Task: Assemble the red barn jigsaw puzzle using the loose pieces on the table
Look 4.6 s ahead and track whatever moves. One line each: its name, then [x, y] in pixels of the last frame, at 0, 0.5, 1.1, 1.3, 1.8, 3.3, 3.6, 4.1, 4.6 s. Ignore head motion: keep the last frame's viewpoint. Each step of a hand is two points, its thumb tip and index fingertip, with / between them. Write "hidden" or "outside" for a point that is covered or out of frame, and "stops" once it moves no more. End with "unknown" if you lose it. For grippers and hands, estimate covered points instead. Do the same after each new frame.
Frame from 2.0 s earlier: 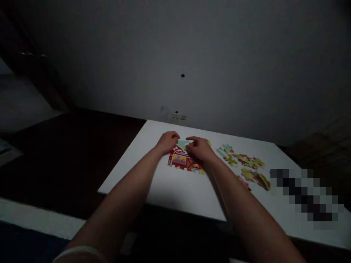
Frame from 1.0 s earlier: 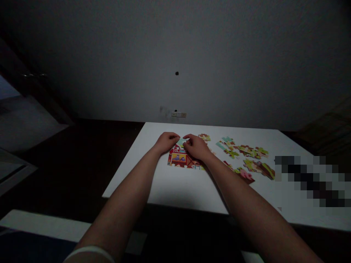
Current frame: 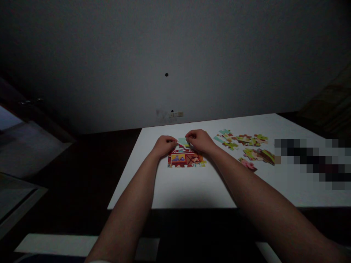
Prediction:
left hand: [177, 143]/[178, 143] [177, 147]/[177, 147] [179, 146]/[177, 146] [180, 147]/[178, 146] [172, 141]/[175, 140] [177, 151]/[179, 145] [177, 151]/[179, 145] [175, 147]/[177, 148] [172, 143]/[177, 144]
right hand: [188, 139]/[185, 138] [186, 144]/[185, 142] [188, 139]/[188, 145] [190, 140]/[187, 144] [192, 143]/[188, 144] [193, 141]/[189, 139] [193, 143]/[190, 141] [192, 142]/[189, 141] [189, 137]/[186, 133]

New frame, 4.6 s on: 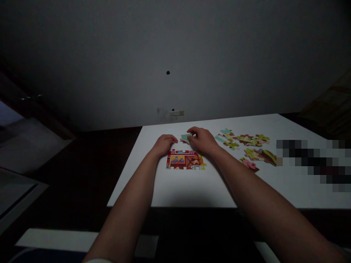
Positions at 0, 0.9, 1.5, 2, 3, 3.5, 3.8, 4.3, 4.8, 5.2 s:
mint sky and roof puzzle piece: [186, 138] [179, 141] [181, 142] [178, 140] stops
yellow-green puzzle piece: hidden hidden hidden hidden [246, 137] [245, 131] stops
lime patterned puzzle piece: hidden hidden hidden hidden hidden hidden [248, 141] [250, 136] [255, 127] hidden
left hand: [172, 141]/[177, 143] [176, 141]/[177, 138] [182, 141]/[179, 141] [179, 136]/[177, 134] [182, 140]/[179, 138] stops
right hand: [190, 136]/[187, 132] [185, 141]/[182, 137] outside/[315, 94] [245, 117]/[242, 121] [254, 131]/[248, 134] [246, 127]/[248, 127] [253, 123]/[252, 124] [254, 140]/[254, 136] [263, 124]/[258, 120] [251, 142]/[248, 137]

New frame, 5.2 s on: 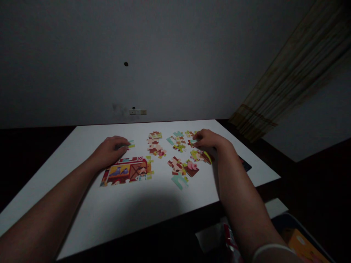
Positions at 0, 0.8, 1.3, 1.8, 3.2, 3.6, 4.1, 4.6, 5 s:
green and red roof puzzle piece: [192, 141] [170, 132] [124, 153] [119, 157] hidden hidden hidden [118, 159] hidden
red barn gable puzzle piece: hidden hidden [183, 150] [183, 150] [161, 146] [128, 159] stops
left hand: [130, 147]/[130, 146] [115, 135]/[118, 135] [110, 135]/[114, 134] [112, 135]/[116, 135] [129, 150]/[130, 150] [128, 148]/[128, 150] [129, 147]/[130, 148] [119, 140]/[124, 136] [128, 148]/[126, 143]
right hand: [196, 145]/[194, 140] [169, 134]/[167, 133] [124, 151]/[122, 151] [120, 154]/[116, 157] [164, 143]/[162, 139] [133, 155]/[129, 155] [131, 157]/[124, 156] [137, 145]/[134, 145] [144, 143]/[140, 141]

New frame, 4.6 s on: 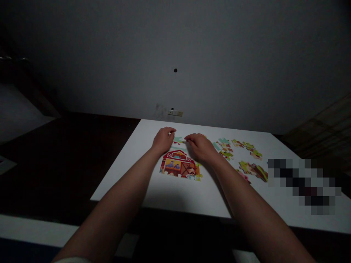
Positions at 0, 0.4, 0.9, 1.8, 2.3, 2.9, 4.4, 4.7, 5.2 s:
mint sky and roof puzzle piece: [178, 140] [176, 140] [187, 140] [189, 151] [188, 153] [190, 148] stops
assembled red barn puzzle section: [180, 167] [180, 167] [180, 167] [180, 167] [179, 166] [180, 159] stops
left hand: [173, 134]/[176, 132] [178, 142]/[175, 138] [180, 137]/[182, 137] [180, 145]/[178, 145] [180, 145]/[179, 145] [183, 150]/[179, 148] [186, 150]/[182, 144] [184, 148]/[181, 143] [184, 144]/[180, 143]
right hand: [189, 141]/[185, 141] [194, 141]/[189, 138] [191, 141]/[188, 138] [194, 152]/[190, 148] [190, 154]/[190, 151] [221, 127]/[234, 136] [236, 131]/[231, 134] [241, 130]/[237, 132] [300, 131]/[291, 136]

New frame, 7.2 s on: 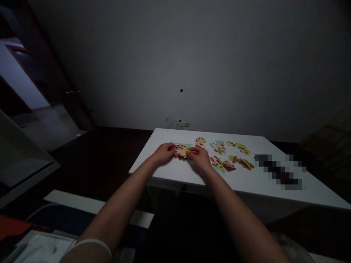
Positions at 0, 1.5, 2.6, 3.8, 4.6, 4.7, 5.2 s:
yellow picture puzzle piece: [182, 152] [174, 161] stops
left hand: [176, 149]/[178, 148] [171, 158]/[173, 156] [174, 157]/[175, 153] stops
right hand: [186, 152]/[188, 150] [187, 155]/[183, 157] [272, 154]/[265, 150] [252, 168]/[254, 160] [259, 164]/[258, 162] [264, 164]/[264, 162] [259, 163]/[258, 164]

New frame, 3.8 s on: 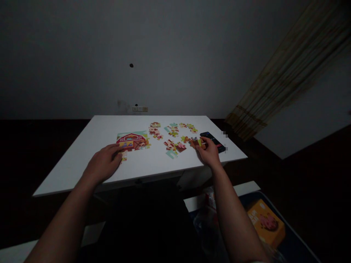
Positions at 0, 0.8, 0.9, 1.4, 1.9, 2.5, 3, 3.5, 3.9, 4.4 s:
brown and teal puzzle piece: [195, 142] [195, 145] [197, 145] [196, 147] [194, 145] [193, 145] [192, 145] [188, 147] [184, 148] [177, 151]
pink pig puzzle piece: [180, 147] [180, 147] [180, 147] [180, 147] [180, 147] [180, 147] [180, 147] [180, 147] [180, 146] [128, 170]
left hand: [122, 153]/[125, 149] [121, 154]/[125, 150] [121, 154]/[125, 150] [121, 154]/[124, 150] [122, 154]/[124, 151] [123, 155]/[124, 151] [124, 155]/[124, 151] [122, 154]/[125, 151] [118, 154]/[124, 151] [111, 159]/[125, 151]
right hand: [197, 146]/[199, 138] [202, 142]/[202, 139] [206, 141]/[206, 139] [202, 141]/[202, 141] [201, 141]/[200, 141] [202, 141]/[202, 140] [197, 144]/[195, 143] [185, 152]/[183, 141] [178, 150]/[178, 142] [123, 177]/[122, 170]

